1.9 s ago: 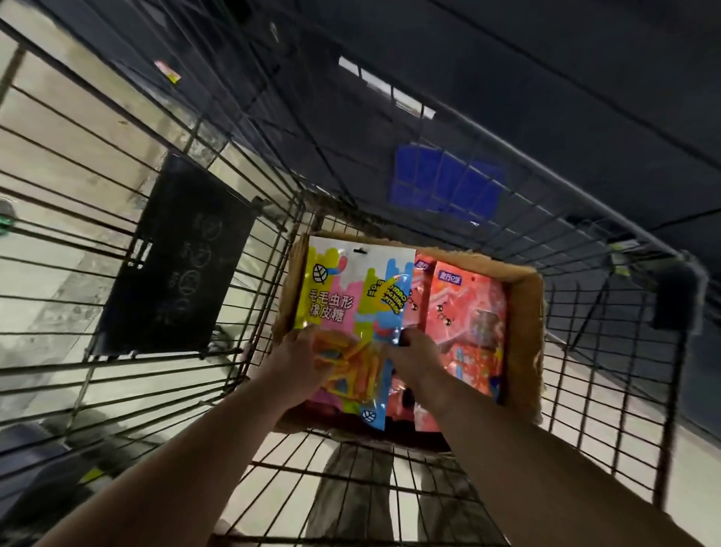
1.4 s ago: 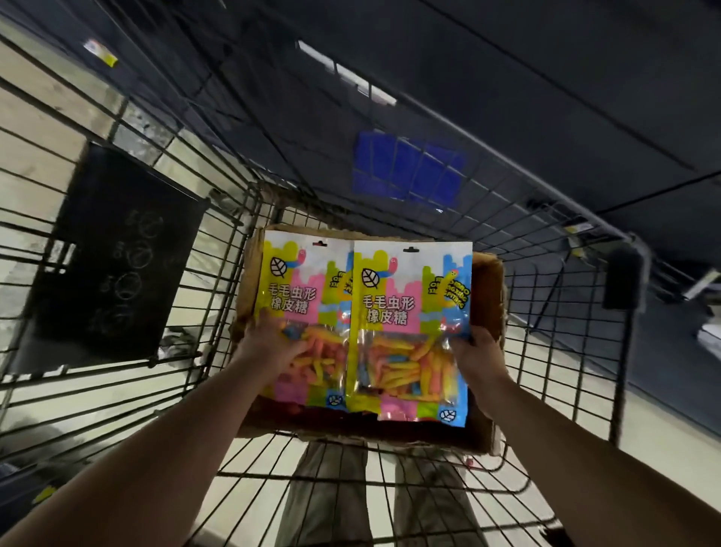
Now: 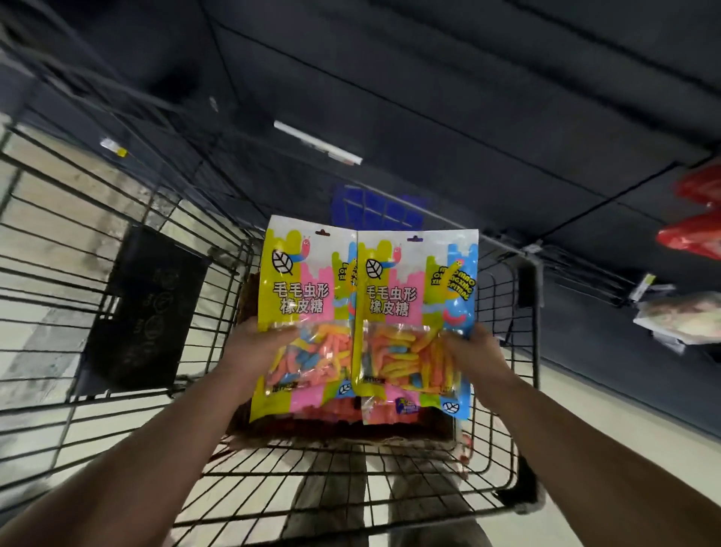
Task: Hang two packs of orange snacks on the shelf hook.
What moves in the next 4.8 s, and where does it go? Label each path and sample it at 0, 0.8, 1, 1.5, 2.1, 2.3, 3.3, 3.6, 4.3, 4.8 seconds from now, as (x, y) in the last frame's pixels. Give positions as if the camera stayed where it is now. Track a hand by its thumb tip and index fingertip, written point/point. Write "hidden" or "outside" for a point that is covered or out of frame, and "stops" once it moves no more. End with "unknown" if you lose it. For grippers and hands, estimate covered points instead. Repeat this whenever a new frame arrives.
colorful gummy worm bag: (415, 321) outside outside hidden hidden hidden outside outside outside outside
colorful gummy worm bag: (308, 316) (622, 365) outside outside outside outside outside outside outside outside
left hand: (309, 327)/(296, 326) (569, 363)/(580, 362) outside outside outside outside outside outside outside outside
right hand: (442, 333)/(439, 332) outside outside outside unknown

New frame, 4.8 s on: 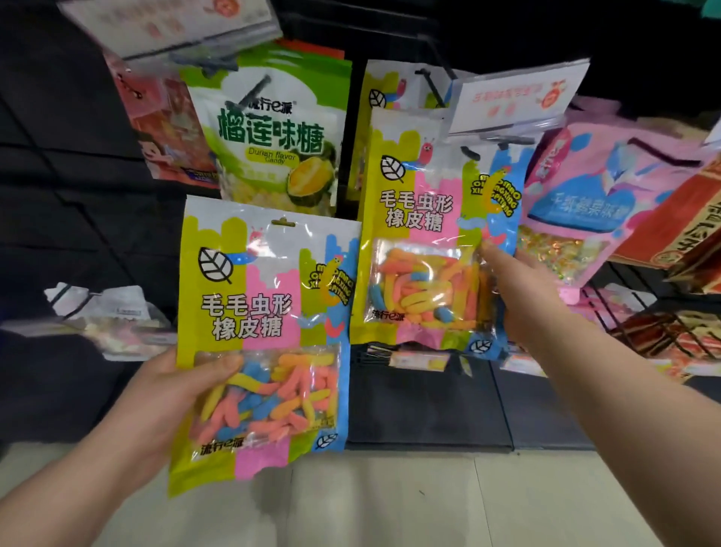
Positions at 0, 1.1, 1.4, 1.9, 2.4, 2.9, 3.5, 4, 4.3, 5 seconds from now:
colorful gummy worm bag: (439, 239) (453, 169) (453, 169) hidden hidden hidden hidden hidden hidden hidden
colorful gummy worm bag: (268, 338) (425, 321) (471, 301) (466, 288) (457, 255) (432, 208) (431, 185) (431, 185) (431, 185) hidden
left hand: (247, 354)/(247, 368) (383, 365)/(386, 349) (416, 327)/(410, 317) (411, 307)/(403, 301) (410, 279)/(405, 269) (407, 222)/(383, 218) (389, 241)/(353, 216) (312, 307)/(260, 233) (150, 399)/(47, 308) unknown
right hand: (479, 240)/(475, 244) (481, 311)/(467, 322) (517, 298)/(511, 297) (515, 273)/(506, 269) (491, 241)/(485, 249) (464, 198)/(466, 207) (449, 242)/(450, 218) (393, 290)/(386, 237) (276, 318)/(261, 252) unknown

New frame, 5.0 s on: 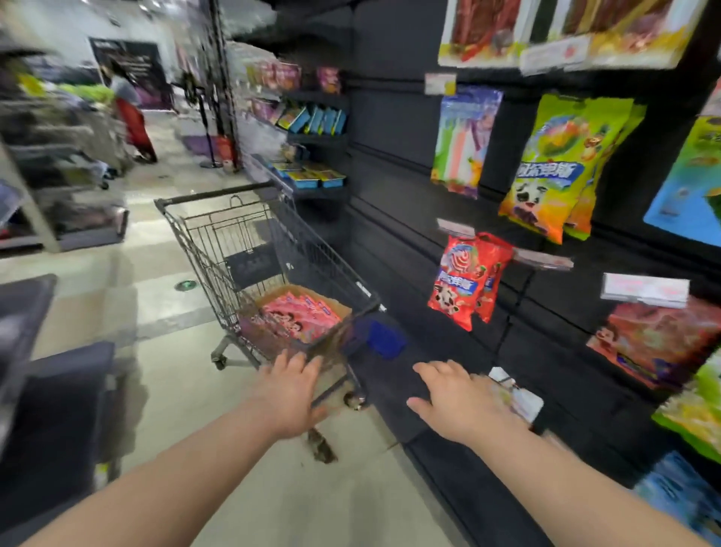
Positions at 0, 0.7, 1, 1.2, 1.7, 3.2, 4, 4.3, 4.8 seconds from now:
orange-pink bubble candy pack: (310, 316) (310, 316) (310, 316) (310, 316) (310, 316) (310, 316) (303, 315) (309, 306) (320, 276)
orange-pink bubble candy pack: hidden (300, 318) (300, 318) (300, 318) (300, 318) (300, 318) (287, 313) (285, 300) (290, 267)
left hand: (333, 401)/(320, 345) (249, 332)/(238, 299) (275, 297)/(264, 273) (284, 290)/(275, 268) (291, 285)/(289, 271) (293, 316)/(291, 315) (285, 318)/(287, 319) (279, 306)/(279, 306) (287, 269)/(285, 270)
right hand: (407, 393)/(412, 358) (301, 323)/(307, 306) (313, 292)/(317, 282) (320, 286)/(320, 276) (326, 286)/(330, 279) (308, 327)/(320, 332) (303, 327)/(310, 329) (312, 317)/(319, 319) (327, 288)/(330, 285)

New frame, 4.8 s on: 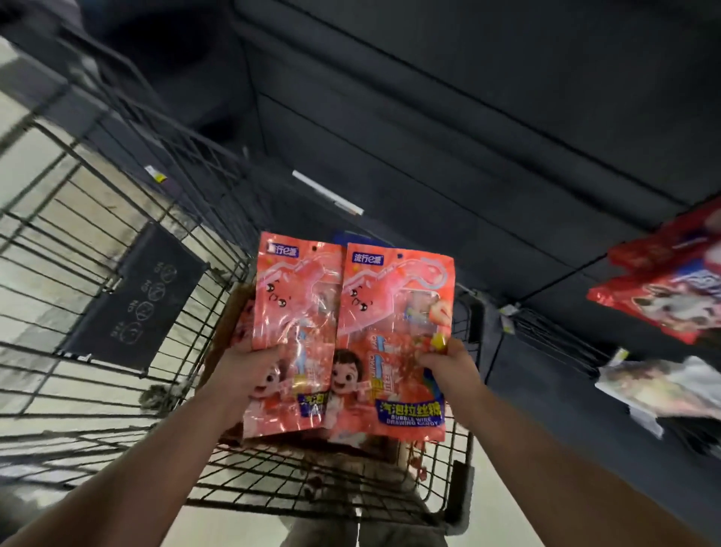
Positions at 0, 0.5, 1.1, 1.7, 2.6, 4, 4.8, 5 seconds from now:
orange-pink bubble candy pack: (393, 341) (519, 359) outside outside outside outside outside outside
orange-pink bubble candy pack: (295, 335) (399, 315) (703, 511) outside outside outside outside outside
left hand: (291, 346)/(288, 352) (394, 329)/(387, 322) (683, 522)/(691, 514) outside outside outside outside outside
right hand: (418, 357)/(419, 347) (537, 382)/(544, 372) outside outside outside outside outside outside

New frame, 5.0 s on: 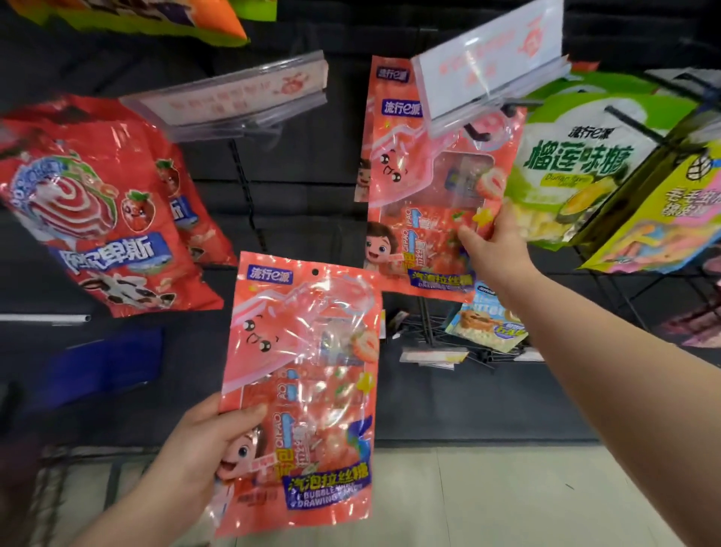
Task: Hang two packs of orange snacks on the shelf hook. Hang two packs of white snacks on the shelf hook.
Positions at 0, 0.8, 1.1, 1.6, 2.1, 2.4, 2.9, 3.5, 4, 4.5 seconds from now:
orange-pink bubble candy pack: (437, 192) (410, 91) (410, 91) hidden hidden hidden hidden hidden hidden hidden
orange-pink bubble candy pack: (301, 392) (439, 313) (437, 302) (436, 275) (418, 209) (410, 201) (407, 205) (407, 205) (407, 205) hidden
left hand: (279, 409)/(278, 395) (405, 338)/(411, 322) (417, 323)/(408, 307) (414, 290)/(412, 280) (402, 235)/(395, 231) (395, 231)/(384, 226) (384, 273)/(350, 212) (52, 540)/outside unknown
right hand: (458, 223)/(480, 205) (504, 315)/(512, 301) (501, 297)/(507, 284) (488, 252)/(502, 254) (460, 207)/(467, 212) (452, 211)/(459, 216) (424, 278)/(426, 221) (191, 444)/(166, 346) unknown

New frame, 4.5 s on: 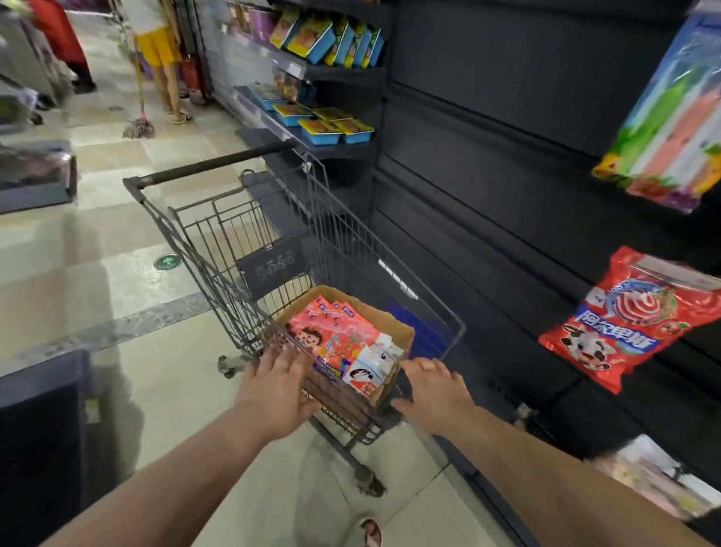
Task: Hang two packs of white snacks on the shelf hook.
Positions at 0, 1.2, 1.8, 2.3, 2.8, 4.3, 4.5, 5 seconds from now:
orange-pink bubble candy pack: (336, 338) (336, 338) (336, 338) (333, 335) (329, 334) (425, 327) (465, 382) outside
orange-pink bubble candy pack: (315, 325) (315, 325) (315, 325) (311, 327) (307, 318) (399, 298) (433, 337) (558, 496)
left hand: (321, 397)/(306, 345) (326, 318)/(321, 301) (314, 327)/(315, 320) (313, 328)/(310, 331) (311, 327)/(311, 324) (400, 298)/(403, 301) (437, 339)/(440, 343) (568, 513)/(571, 515)
right hand: (390, 395)/(398, 359) (372, 332)/(382, 325) (334, 353)/(352, 351) (328, 349)/(342, 351) (326, 340)/(343, 355) (428, 349)/(433, 356) (472, 406)/(481, 417) outside

